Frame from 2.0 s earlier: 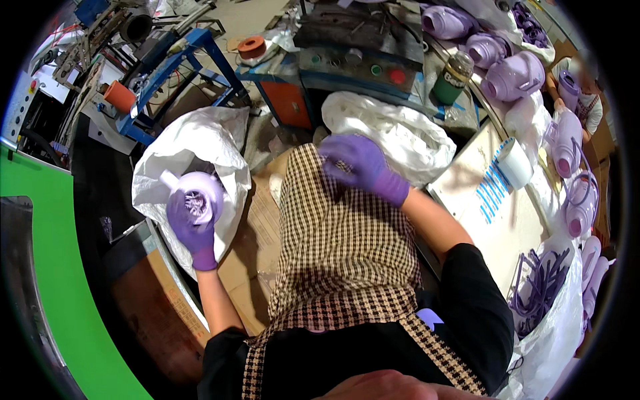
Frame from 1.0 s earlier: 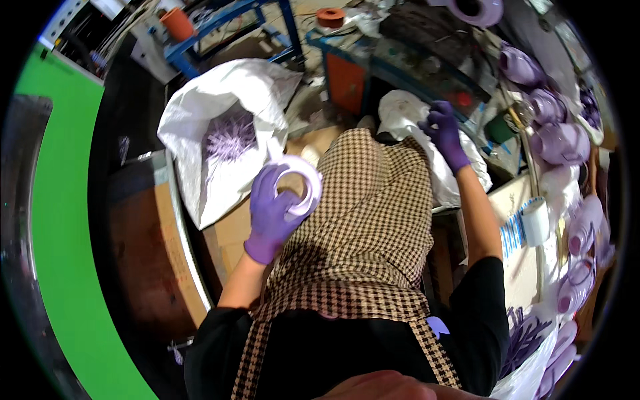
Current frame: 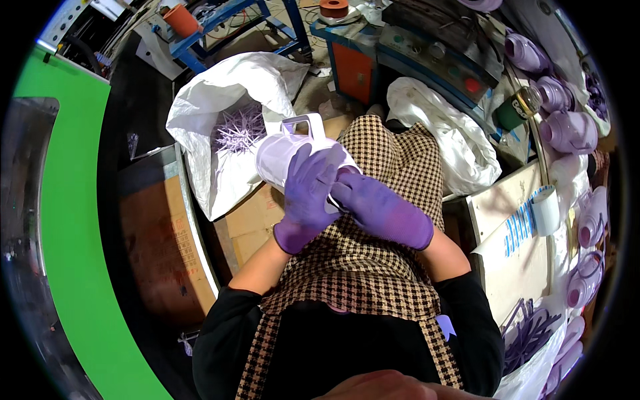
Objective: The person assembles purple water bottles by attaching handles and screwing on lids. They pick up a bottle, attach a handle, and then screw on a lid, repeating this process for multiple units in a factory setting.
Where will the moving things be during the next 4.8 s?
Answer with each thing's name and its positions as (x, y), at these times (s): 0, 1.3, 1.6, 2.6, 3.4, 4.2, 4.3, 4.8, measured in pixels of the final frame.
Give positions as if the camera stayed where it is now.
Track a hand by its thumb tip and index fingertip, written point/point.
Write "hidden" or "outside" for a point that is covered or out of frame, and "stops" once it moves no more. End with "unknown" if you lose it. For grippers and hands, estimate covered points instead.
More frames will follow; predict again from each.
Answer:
purple bottle with bear print: (298, 163) (381, 153) (383, 157) (309, 105) outside outside stops
purple bottle with duck print: (482, 4) hidden hidden outside (459, 235) (531, 274) (552, 269) (458, 169)
small blue and white sticker: hidden (471, 152) (427, 116) hidden hidden hidden hidden hidden
left hand: (346, 196)/(341, 154) (338, 236)/(356, 242) (342, 216)/(368, 239) (228, 168)/(241, 152) outside (478, 219)/(510, 207) (495, 202)/(519, 181) (428, 53)/(431, 51)
right hand: (346, 205)/(333, 190) (472, 166)/(473, 155) (431, 110)/(433, 117) (467, 24)/(468, 16) (477, 269)/(493, 253) (491, 233)/(532, 188) (494, 234)/(525, 205) (512, 313)/(519, 304)

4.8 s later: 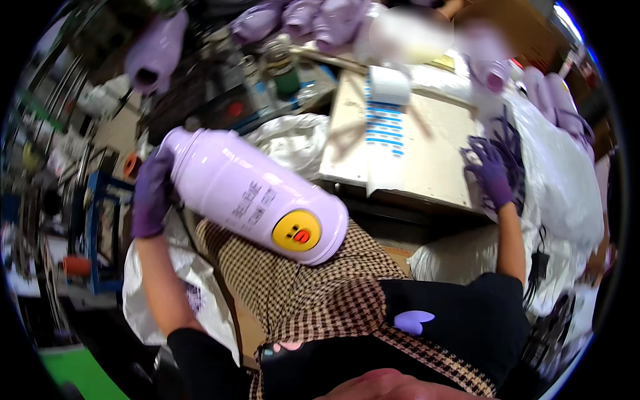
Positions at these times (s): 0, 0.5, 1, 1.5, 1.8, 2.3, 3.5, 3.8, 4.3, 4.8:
purple bottle with duck print: (255, 195) (236, 247) (219, 267) (214, 278) (215, 265) (238, 256) (476, 64) (438, 29) stops
dark purple arched handle: hidden (485, 127) (142, 102) (149, 235) (148, 117) (299, 165) hidden hidden hidden hidden
left hand: (164, 162)/(170, 152) (196, 181)/(201, 173) (176, 202)/(178, 183) (178, 198)/(183, 174) (133, 208)/(150, 169) (213, 231)/(209, 229) (209, 280)/(216, 273) (267, 394)/(269, 391) outside outside
right hand: (469, 162)/(463, 151) (483, 103)/(480, 100) (224, 121)/(223, 148) (210, 219)/(212, 207) (218, 133)/(196, 133) (247, 107)/(203, 140) (443, 70)/(444, 62) (365, 74)/(354, 70) (344, 88)/(332, 76) (298, 139)/(288, 137)

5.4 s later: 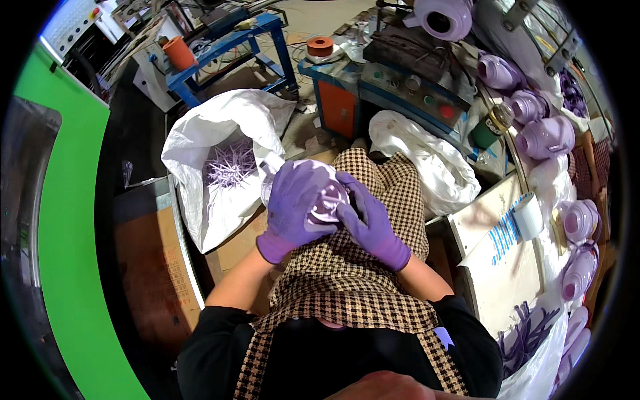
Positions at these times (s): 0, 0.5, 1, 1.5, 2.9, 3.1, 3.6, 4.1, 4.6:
purple bottle with rabbit print: (303, 190) (305, 189) (285, 164) (387, 201) (371, 204) (366, 206) (311, 190) (304, 192) (311, 192)
translucent white sealing ring: hidden hidden hidden hidden (434, 132) (371, 190) (343, 211) hidden hidden
left hand: (334, 221)/(325, 173) (347, 217)/(340, 177) (260, 170)/(250, 148) (305, 219)/(297, 214) (302, 211)/(303, 204) (302, 217)/(295, 205) (346, 216)/(332, 154) (355, 226)/(365, 172) (363, 233)/(371, 200)
right hand: (339, 209)/(339, 180) (337, 224)/(329, 213) (373, 222)/(376, 202) (450, 162)/(450, 164) (440, 157)/(432, 144) (373, 204)/(376, 191) (350, 228)/(342, 214) (350, 231)/(343, 218) (355, 247)/(346, 232)

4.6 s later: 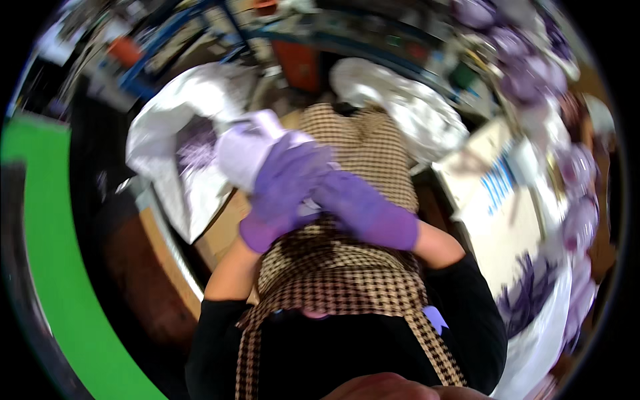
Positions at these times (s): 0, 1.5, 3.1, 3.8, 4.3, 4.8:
purple bottle with bear print: hidden hidden (487, 145) (427, 197) (493, 221) (408, 166)
purple bottle with rabbit print: (268, 160) (326, 134) (233, 26) outside outside outside
left hand: (328, 196)/(330, 158) (326, 237)/(347, 245) (199, 118)/(171, 101) outside (485, 52)/(498, 34) (349, 28)/(342, 32)
right hand: (323, 212)/(309, 198) (480, 187)/(487, 185) (518, 197)/(533, 188) (462, 206)/(476, 193) (470, 183)/(503, 122) (533, 251)/(537, 252)

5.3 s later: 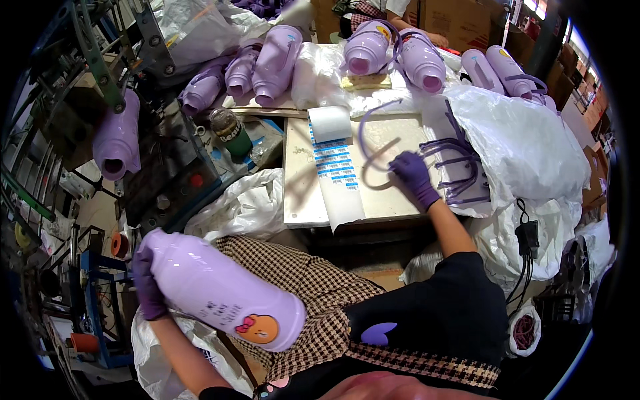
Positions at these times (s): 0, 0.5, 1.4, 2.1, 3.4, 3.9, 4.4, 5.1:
purple bottle with bear print: (222, 290) (244, 289) (245, 287) (239, 290) (243, 287) (241, 287) (247, 295) (359, 74)
dark purple arched handle: (361, 135) (347, 146) (339, 143) (134, 132) (119, 188) (137, 197) (248, 235) hidden
left hand: (144, 249)/(154, 236) (172, 242)/(181, 234) (173, 240)/(182, 234) (167, 259)/(172, 242) (173, 241)/(161, 225) (124, 279)/(125, 248) (192, 297)/(189, 294) (246, 308)/(234, 292)
right hand: (394, 172)/(395, 167) (379, 181)/(378, 175) (375, 181)/(375, 174) (224, 153)/(200, 176) (194, 212)/(180, 211) (208, 184)/(186, 201) (206, 181)/(175, 213) (449, 110)/(435, 96)

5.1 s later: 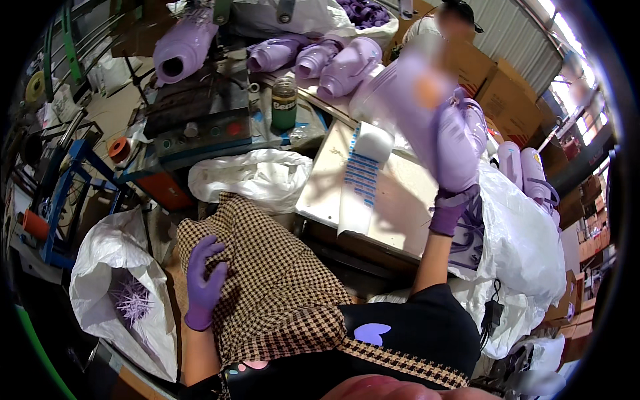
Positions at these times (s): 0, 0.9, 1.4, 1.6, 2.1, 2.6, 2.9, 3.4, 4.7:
purple bottle with bear print: (422, 115) (453, 101) stops
purple bottle with rabbit print: (184, 47) (186, 40) (176, 68) (144, 143) (205, 248) (215, 245) (223, 252) (229, 253) (247, 251)
dark purple arched handle: hidden hidden hidden hidden (453, 182) (243, 80) (179, 103) (146, 184) (225, 108)
left hand: (227, 268)/(222, 248) (178, 85)/(158, 72) (157, 112)/(138, 110) (89, 211)/(86, 192) (160, 174)/(173, 165) (178, 166)/(188, 157) (175, 185)/(182, 172) (196, 180)/(212, 167) (199, 191)/(200, 183)
right hand: (473, 178)/(466, 162) (376, 192)/(380, 185) (438, 213)/(452, 213) (446, 217)/(454, 219) (441, 215)/(440, 190) (310, 150)/(315, 132) (224, 162)/(218, 145) (233, 187)/(226, 179) (272, 145)/(247, 147)

